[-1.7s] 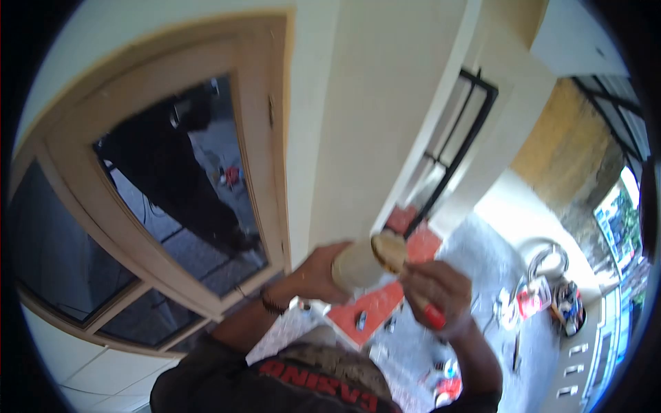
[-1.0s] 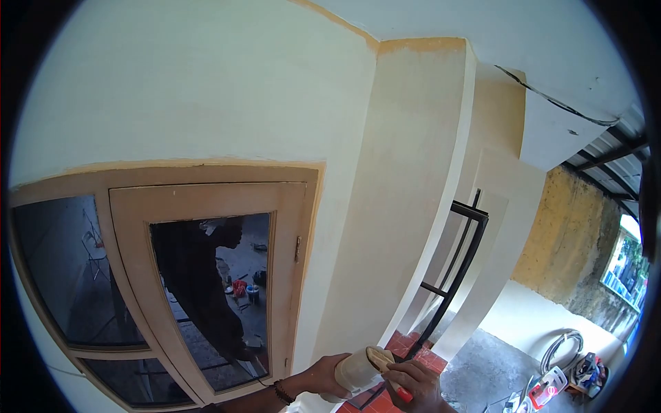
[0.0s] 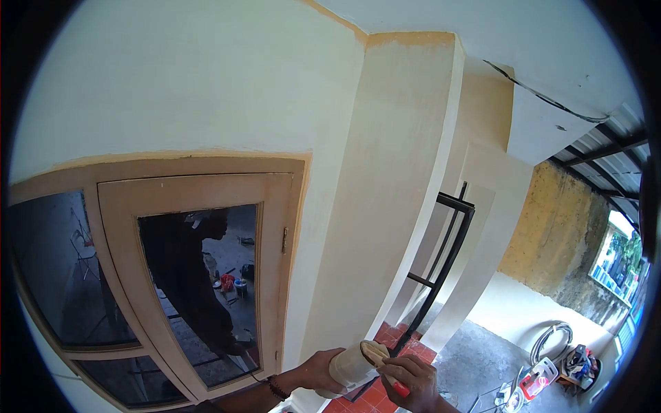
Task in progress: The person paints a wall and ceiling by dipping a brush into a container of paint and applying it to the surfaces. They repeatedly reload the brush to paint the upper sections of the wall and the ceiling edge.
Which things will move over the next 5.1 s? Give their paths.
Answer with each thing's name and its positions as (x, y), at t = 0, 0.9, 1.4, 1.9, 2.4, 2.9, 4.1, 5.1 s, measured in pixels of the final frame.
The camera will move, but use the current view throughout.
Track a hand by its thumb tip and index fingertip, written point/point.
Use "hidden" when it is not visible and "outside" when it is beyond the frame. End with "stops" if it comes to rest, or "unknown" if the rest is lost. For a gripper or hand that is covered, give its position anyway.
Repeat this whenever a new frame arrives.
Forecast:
white plastic paint cup: (355, 364) (351, 356) (334, 358) (336, 358) (343, 348) (350, 346) (281, 223) (282, 214)
paintbrush with red-tipped handle: (384, 369) (402, 358) (376, 343) (374, 339) (406, 339) (402, 342) (376, 76) (358, 57)
left hand: (344, 391)/(355, 360) (345, 389)/(352, 348) (330, 382)/(336, 339) (324, 377)/(332, 338) (336, 373)/(344, 333) (344, 375)/(347, 333) (289, 249)/(278, 218) (286, 240)/(278, 208)
right hand: (390, 374)/(387, 367) (400, 371)/(408, 358) (378, 322)/(387, 338) (373, 321)/(378, 329) (434, 330)/(433, 324) (419, 356)/(409, 346) (386, 91)/(375, 83) (360, 68)/(354, 64)

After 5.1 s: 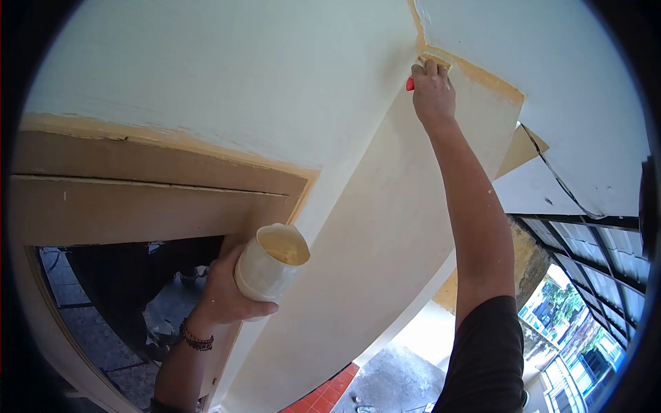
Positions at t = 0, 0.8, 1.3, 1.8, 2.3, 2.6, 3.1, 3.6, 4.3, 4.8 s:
paintbrush with red-tipped handle: (427, 68) (427, 58) (482, 98) (456, 55) (453, 51) (453, 54) (456, 46) (459, 53) (516, 83) (451, 47)
right hand: (422, 81)/(417, 73) (427, 69)/(421, 64) (482, 110)/(486, 102) (457, 59)/(459, 51) (454, 56)/(455, 48) (454, 56)/(456, 50) (460, 47)/(460, 41) (458, 50)/(459, 46) (513, 77)/(515, 72) (445, 50)/(453, 50)

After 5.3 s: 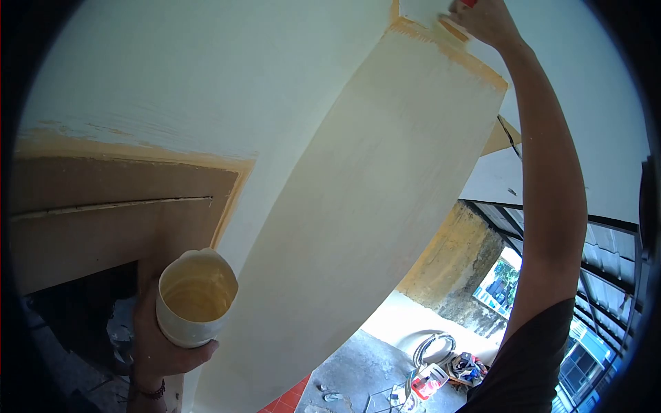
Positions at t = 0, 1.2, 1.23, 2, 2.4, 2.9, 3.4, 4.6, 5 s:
white plastic paint cup: (196, 297) (181, 291) (181, 291) (184, 292) (188, 294) (184, 291) (185, 291) (188, 292) (190, 293)
paintbrush with red-tipped handle: (456, 24) (512, 71) (514, 72) (497, 56) (524, 77) (514, 69) (511, 62) (528, 82) (525, 76)
left hand: (211, 343)/(183, 283) (199, 344)/(150, 281) (200, 344)/(150, 281) (207, 343)/(167, 288) (209, 342)/(170, 283) (207, 342)/(168, 284) (208, 343)/(170, 282) (209, 344)/(173, 283) (212, 345)/(181, 286)
right hand: (452, 12)/(461, 14) (517, 63)/(519, 67) (517, 64)/(520, 67) (502, 43)/(505, 48) (525, 66)/(528, 63) (517, 65)/(521, 64) (515, 58)/(521, 59) (538, 72)/(539, 77) (530, 75)/(531, 70)

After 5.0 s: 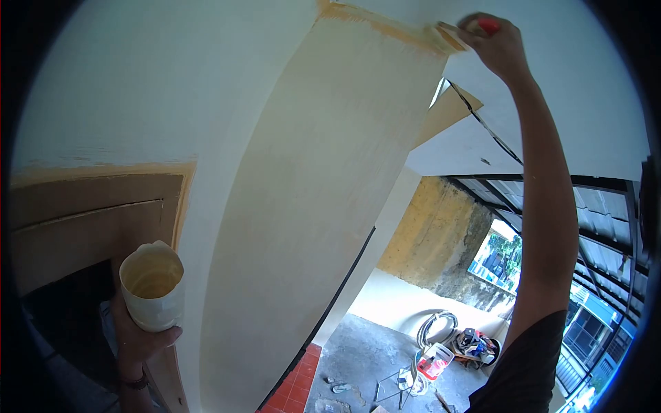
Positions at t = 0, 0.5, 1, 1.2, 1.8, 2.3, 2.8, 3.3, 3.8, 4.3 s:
paintbrush with red-tipped handle: (458, 34) (446, 47) (447, 53) (438, 53) (426, 41) (396, 26) (406, 11) (376, 21) (366, 13) (390, 9)
right hand: (462, 31)/(465, 26) (450, 50)/(448, 46) (447, 49)/(447, 46) (436, 49)/(444, 46) (423, 29)/(430, 26) (392, 24)/(396, 18) (400, 19)/(407, 15) (370, 13)/(379, 9) (361, 5)/outside (389, 15)/(391, 12)

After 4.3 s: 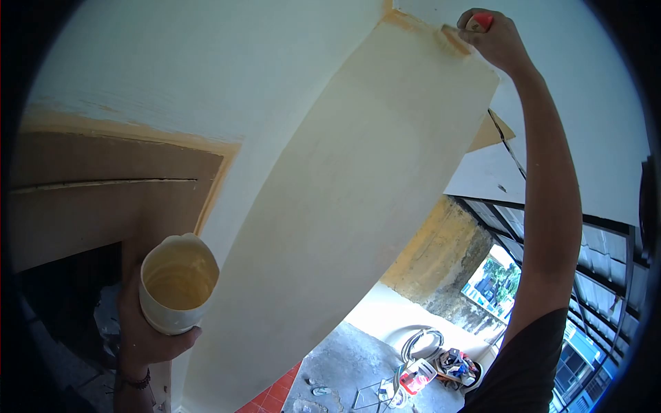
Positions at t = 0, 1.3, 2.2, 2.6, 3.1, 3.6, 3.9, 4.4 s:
paintbrush with red-tipped handle: (462, 34) (431, 29) (386, 12) (390, 15) (392, 16) (324, 270) (372, 250) (430, 8)
right hand: (460, 40)/(462, 37) (441, 31)/(436, 25) (393, 11)/(392, 7) (392, 2)/(391, 1) (398, 9)/(398, 5) (357, 264)/(355, 260) (404, 257)/(410, 239) (420, 8)/(433, 6)

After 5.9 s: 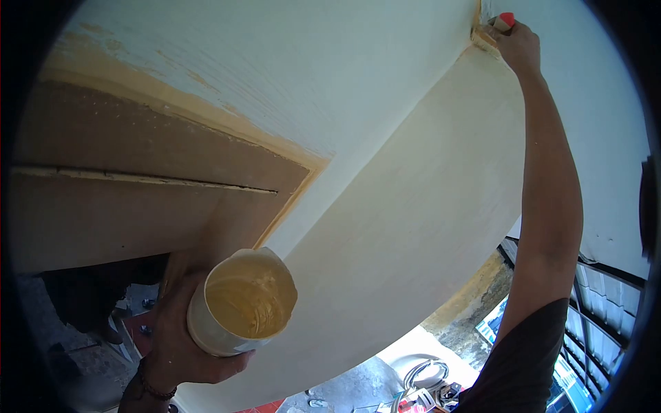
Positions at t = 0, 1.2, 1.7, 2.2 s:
right hand: (482, 28)/(496, 30) (477, 24)/(487, 21) (499, 32)/(504, 28) (482, 24)/(495, 30)

